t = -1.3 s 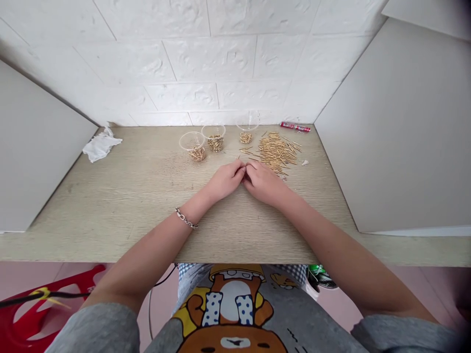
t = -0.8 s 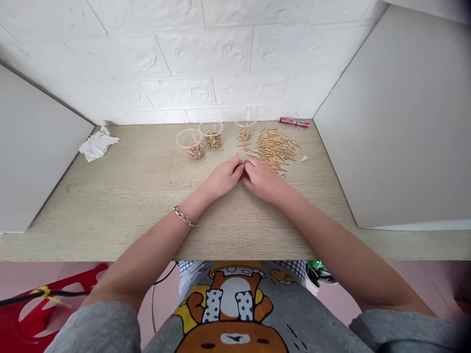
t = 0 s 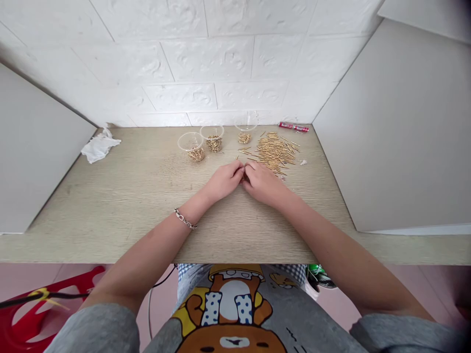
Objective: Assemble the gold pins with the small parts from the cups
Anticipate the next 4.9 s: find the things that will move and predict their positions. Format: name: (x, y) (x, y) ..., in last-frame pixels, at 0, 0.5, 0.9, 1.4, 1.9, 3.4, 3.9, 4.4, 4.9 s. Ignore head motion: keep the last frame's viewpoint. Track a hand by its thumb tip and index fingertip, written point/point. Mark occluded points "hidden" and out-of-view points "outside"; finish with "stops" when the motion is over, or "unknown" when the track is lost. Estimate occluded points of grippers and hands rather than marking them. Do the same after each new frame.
gold pin: (244, 165) (244, 165) (244, 165) (244, 165) (244, 167) (245, 166) (243, 167) (245, 165) (251, 159)
left hand: (244, 169)/(243, 177) (244, 170)/(243, 177) (244, 170)/(244, 177) (243, 169)/(243, 177) (244, 169)/(243, 177) (244, 170)/(243, 178) (243, 166)/(241, 176) (244, 162)/(241, 175) (241, 158)/(239, 172)
right hand: (243, 179)/(243, 176) (244, 178)/(242, 176) (244, 178)/(243, 176) (243, 180)/(242, 176) (243, 179)/(242, 175) (244, 181)/(244, 177) (245, 172)/(240, 170) (246, 168)/(243, 171) (252, 162)/(248, 164)

